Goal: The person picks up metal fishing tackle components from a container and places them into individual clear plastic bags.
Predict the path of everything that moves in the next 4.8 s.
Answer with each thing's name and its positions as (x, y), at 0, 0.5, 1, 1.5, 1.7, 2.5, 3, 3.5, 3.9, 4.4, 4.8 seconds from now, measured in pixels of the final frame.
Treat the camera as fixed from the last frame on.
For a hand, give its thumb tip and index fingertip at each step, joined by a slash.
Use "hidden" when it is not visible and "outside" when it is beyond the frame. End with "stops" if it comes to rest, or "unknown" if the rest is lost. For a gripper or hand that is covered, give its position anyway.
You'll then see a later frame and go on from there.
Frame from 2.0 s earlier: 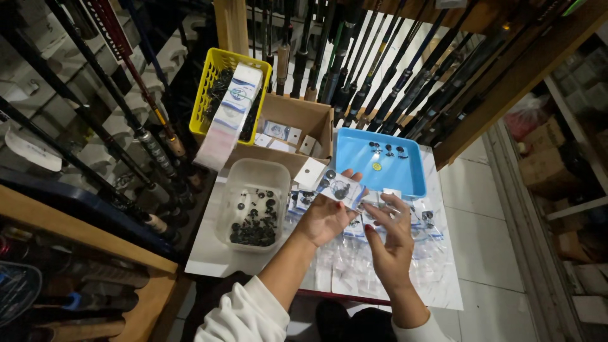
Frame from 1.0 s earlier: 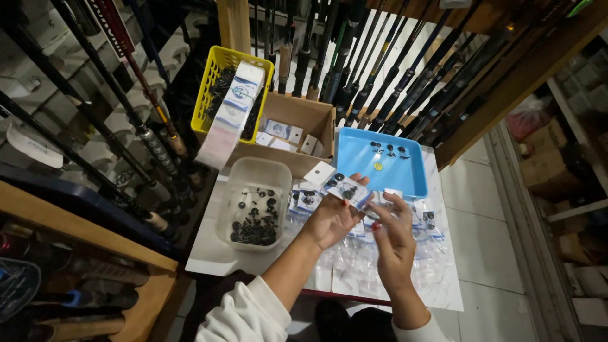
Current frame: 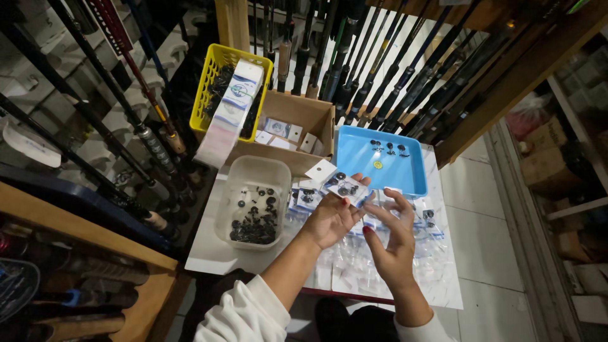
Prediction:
clear plastic bag with blue-white card: (346, 187) (344, 188) (348, 190) (330, 176) (319, 175) (364, 207) (365, 209) (364, 207) (362, 209) hidden hidden
clear plastic bag with blue-white card: hidden hidden hidden hidden hidden hidden hidden hidden hidden (344, 160) (341, 178)
left hand: (347, 202)/(358, 177) (349, 209)/(362, 179) (353, 212)/(368, 184) (336, 184)/(346, 170) (331, 178)/(328, 178) (356, 208)/(338, 183) (334, 187)/(329, 155) (318, 158)/(317, 153) (319, 152)/(325, 148) (350, 197)/(359, 195) (341, 219)/(347, 202)
right hand: (367, 226)/(366, 208) (367, 227)/(367, 207) (366, 228)/(365, 209) (376, 219)/(372, 211) (400, 216)/(397, 206) (370, 219)/(371, 208) (362, 222)/(363, 208) (352, 218)/(352, 204) (351, 219)/(352, 206) (365, 192)/(349, 186) (358, 199)/(356, 187)

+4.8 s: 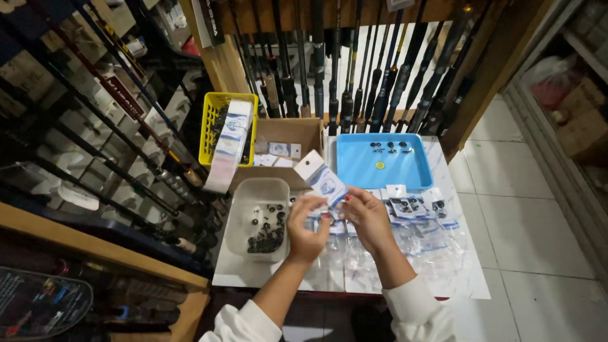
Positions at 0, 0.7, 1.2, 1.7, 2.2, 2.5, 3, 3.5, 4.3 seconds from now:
clear plastic bag with blue-white card: (324, 181) (286, 183) (294, 184) (310, 182) (280, 172) (285, 172) (284, 171) (278, 170) (279, 169)
left hand: (327, 218)/(328, 202) (285, 183)/(294, 172) (292, 186)/(307, 173) (326, 206)/(322, 176) (289, 183)/(296, 167) (291, 183)/(302, 170) (288, 181)/(301, 168) (282, 178)/(294, 164) (284, 178)/(296, 166)
right hand: (347, 199)/(344, 188) (326, 219)/(326, 213) (334, 206)/(331, 207) (351, 197)/(348, 201) (378, 166)/(377, 165) (378, 154)/(383, 151) (378, 166)/(378, 167) (353, 187)/(356, 181) (376, 174)/(375, 173)

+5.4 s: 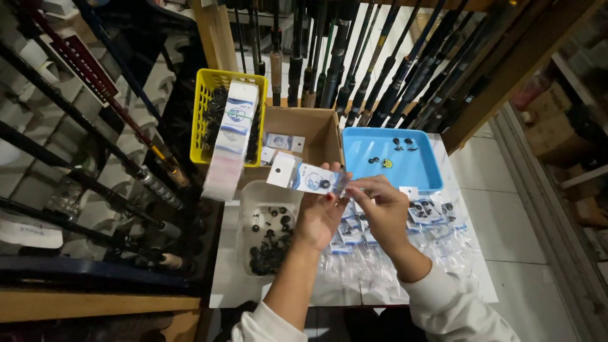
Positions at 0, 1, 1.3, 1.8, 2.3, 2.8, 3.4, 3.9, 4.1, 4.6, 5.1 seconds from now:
clear plastic bag with blue-white card: (313, 179) (295, 173) (294, 171) (294, 173) (294, 174) (301, 177) (293, 176) (300, 176) (297, 174) stops
small black round tackle piece: (371, 161) (371, 161) (367, 168) (375, 139) (354, 155) (325, 178) (299, 178) hidden hidden hidden hidden
small black round tackle piece: (324, 183) (290, 173) (287, 173) (288, 175) (289, 176) (296, 177) (286, 176) hidden hidden hidden hidden
left hand: (332, 194)/(325, 165) (303, 182)/(308, 161) (300, 182)/(305, 161) (303, 181)/(305, 161) (306, 181)/(306, 162) (321, 190)/(313, 160) (308, 187)/(303, 157) (322, 191)/(315, 161) (311, 187)/(309, 159) stops
right hand: (347, 187)/(349, 181) (382, 163)/(380, 149) (377, 170)/(376, 169) (381, 149)/(383, 147) (377, 158)/(375, 157) (351, 185)/(344, 179) (346, 181)/(329, 170) (346, 191)/(313, 183) (351, 182)/(331, 173) (370, 183)/(366, 183) (379, 191)/(369, 186)

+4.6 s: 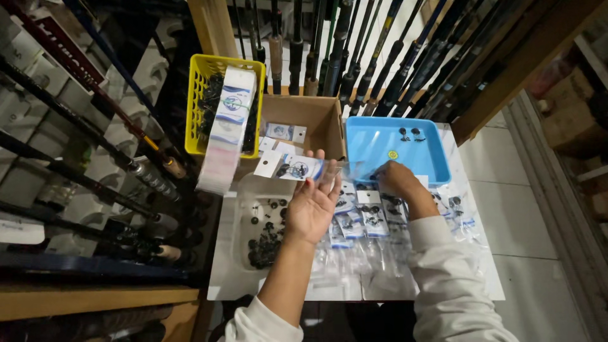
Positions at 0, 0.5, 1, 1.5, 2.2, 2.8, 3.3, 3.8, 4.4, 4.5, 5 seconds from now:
clear plastic bag with blue-white card: (296, 168) (297, 168) (292, 169) (298, 170) (296, 170) (299, 169) (300, 169) (301, 168) (281, 168) (307, 173) (354, 193)
left hand: (308, 179)/(308, 152) (311, 180)/(309, 152) (308, 178)/(302, 154) (314, 183)/(309, 153) (308, 180)/(308, 152) (313, 182)/(310, 153) (323, 184)/(316, 154) (328, 186)/(323, 154) (294, 170)/(303, 163) (316, 181)/(320, 178) (374, 216)/(361, 200)
right hand: (376, 177)/(372, 177) (385, 186)/(375, 180) (374, 164)/(372, 156) (346, 168)/(362, 168) (361, 173)/(335, 178) (350, 172)/(322, 171) (355, 176)/(316, 168) (354, 176)/(318, 168) (370, 213)/(356, 210) (378, 218)/(374, 208) (371, 231)/(369, 221)

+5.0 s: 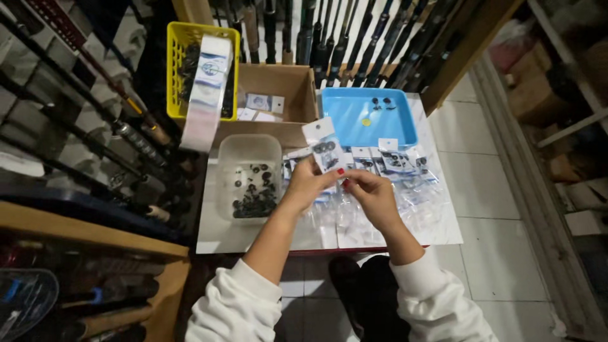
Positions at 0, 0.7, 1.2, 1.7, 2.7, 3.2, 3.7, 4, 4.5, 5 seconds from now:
clear plastic bag with blue-white card: (326, 151) (314, 161) (309, 160) hidden hidden hidden hidden hidden hidden hidden
clear plastic bag with blue-white card: (262, 103) (262, 103) (262, 103) (262, 103) (270, 112) (296, 93) (335, 200) (340, 176) (287, 167) (287, 164)
left hand: (343, 170)/(333, 158) (259, 143)/(253, 135) (244, 145)/(239, 136) (242, 146)/(239, 139) (231, 149)/(229, 141) (261, 142)/(268, 136) (328, 194)/(329, 186) (362, 206)/(345, 179) (289, 156)/(308, 149) (269, 152)/(304, 149)
right hand: (343, 184)/(340, 175) (335, 174)/(329, 165) (329, 167)/(327, 162) (269, 98)/(274, 96) (274, 113)/(276, 110) (297, 111)/(298, 110) (355, 185)/(352, 179) (360, 176)/(360, 172) (342, 180)/(338, 178) (342, 176)/(329, 179)

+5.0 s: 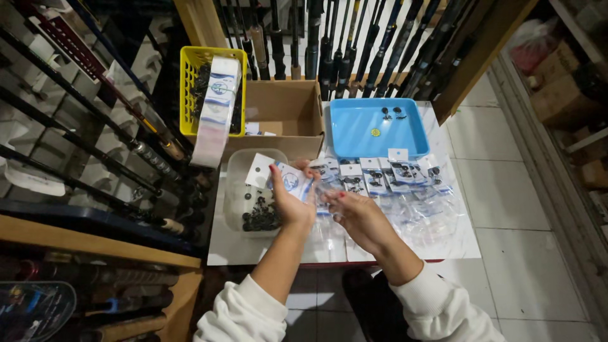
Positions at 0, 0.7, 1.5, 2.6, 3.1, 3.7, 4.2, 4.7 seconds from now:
clear plastic bag with blue-white card: (287, 179) (324, 161) (290, 148) (306, 149) (307, 149) (304, 146) (306, 143) (300, 141)
small set of black tackle discs: (385, 111) (385, 111) (387, 117) (374, 136) (373, 127) (364, 130) (329, 131) (337, 137)
left hand: (268, 167)/(304, 163) (336, 183)/(331, 150) (291, 154)/(302, 144) (305, 152)/(314, 143) (307, 151)/(315, 141) (298, 149)/(310, 137) (301, 148)/(312, 138) (307, 149)/(306, 127)
right hand: (341, 190)/(328, 193) (368, 178)/(360, 179) (388, 120)/(397, 121) (379, 142)/(378, 140) (376, 133)/(376, 132) (373, 125)/(373, 126) (339, 141)/(342, 135) (350, 148)/(353, 139)

